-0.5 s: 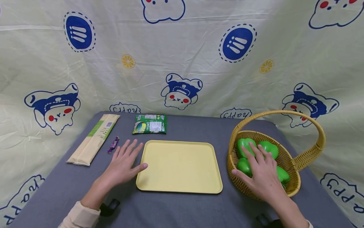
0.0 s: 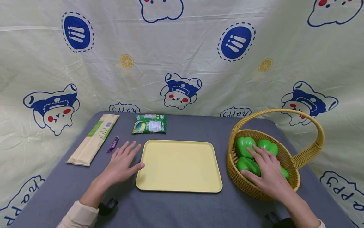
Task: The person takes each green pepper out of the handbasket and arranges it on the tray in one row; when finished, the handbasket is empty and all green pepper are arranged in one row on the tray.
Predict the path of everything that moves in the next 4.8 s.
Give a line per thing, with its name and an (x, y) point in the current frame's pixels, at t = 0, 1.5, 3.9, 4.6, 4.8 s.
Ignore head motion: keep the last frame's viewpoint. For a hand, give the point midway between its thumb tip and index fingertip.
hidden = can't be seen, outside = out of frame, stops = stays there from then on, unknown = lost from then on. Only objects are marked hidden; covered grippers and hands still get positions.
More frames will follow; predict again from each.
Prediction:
green bell pepper: (248, 167) (248, 167) (248, 164) (241, 153) (233, 152)
left hand: (150, 154) (150, 165) unknown
right hand: (248, 158) (248, 167) (255, 161) (250, 152) (243, 151)

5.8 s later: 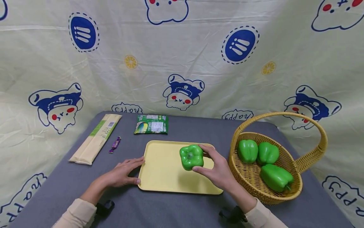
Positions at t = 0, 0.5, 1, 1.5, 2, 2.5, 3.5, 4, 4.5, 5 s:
green bell pepper: (192, 157) (174, 162) (162, 164) (155, 165) (153, 164) (149, 165) stops
right hand: (201, 156) (183, 159) (172, 161) (165, 161) (162, 159) (158, 161) (161, 162) (169, 161) (191, 158) (221, 159)

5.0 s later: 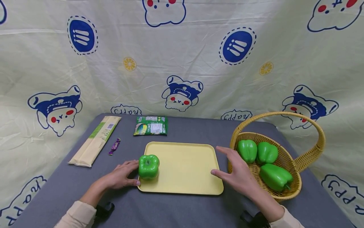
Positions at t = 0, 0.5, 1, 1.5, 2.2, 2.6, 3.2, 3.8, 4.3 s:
green bell pepper: (276, 177) (276, 177) (276, 177) (274, 177) (274, 177) (274, 177) (271, 178) (266, 178) (265, 178)
right hand: (220, 159) (244, 161) (261, 163) (270, 168) (273, 173) (272, 175) (270, 175) (270, 174) (266, 173)

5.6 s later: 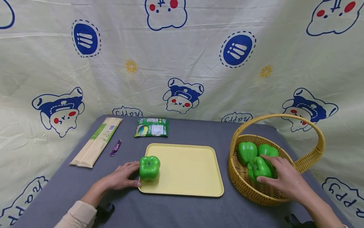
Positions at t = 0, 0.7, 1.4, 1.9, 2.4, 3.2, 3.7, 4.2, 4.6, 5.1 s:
green bell pepper: (260, 170) (244, 163) (216, 158) (198, 160) (184, 164) (172, 169) stops
right hand: (262, 165) (249, 160) (225, 157) (207, 158) (192, 161) (182, 165) (179, 165) (179, 165) (181, 164) (196, 158)

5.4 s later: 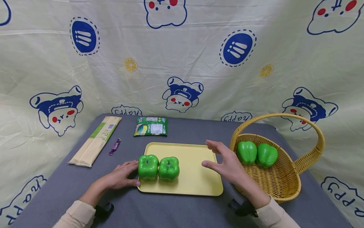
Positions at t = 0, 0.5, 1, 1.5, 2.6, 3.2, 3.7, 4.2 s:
green bell pepper: (247, 153) (247, 153) (247, 153) (247, 153) (246, 153) (245, 154) (245, 158) (245, 161)
right hand: (210, 152) (235, 147) (253, 140) (255, 137) (250, 143) (247, 144) (244, 148) (242, 150)

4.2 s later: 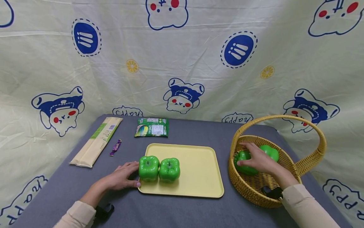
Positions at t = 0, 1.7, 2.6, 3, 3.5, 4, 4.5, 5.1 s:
green bell pepper: (246, 162) (249, 155) (246, 158) (233, 162) (217, 168) (203, 170) (194, 171) (191, 170)
right hand: (243, 152) (251, 148) (253, 152) (240, 158) (225, 164) (211, 167) (204, 167) (200, 167)

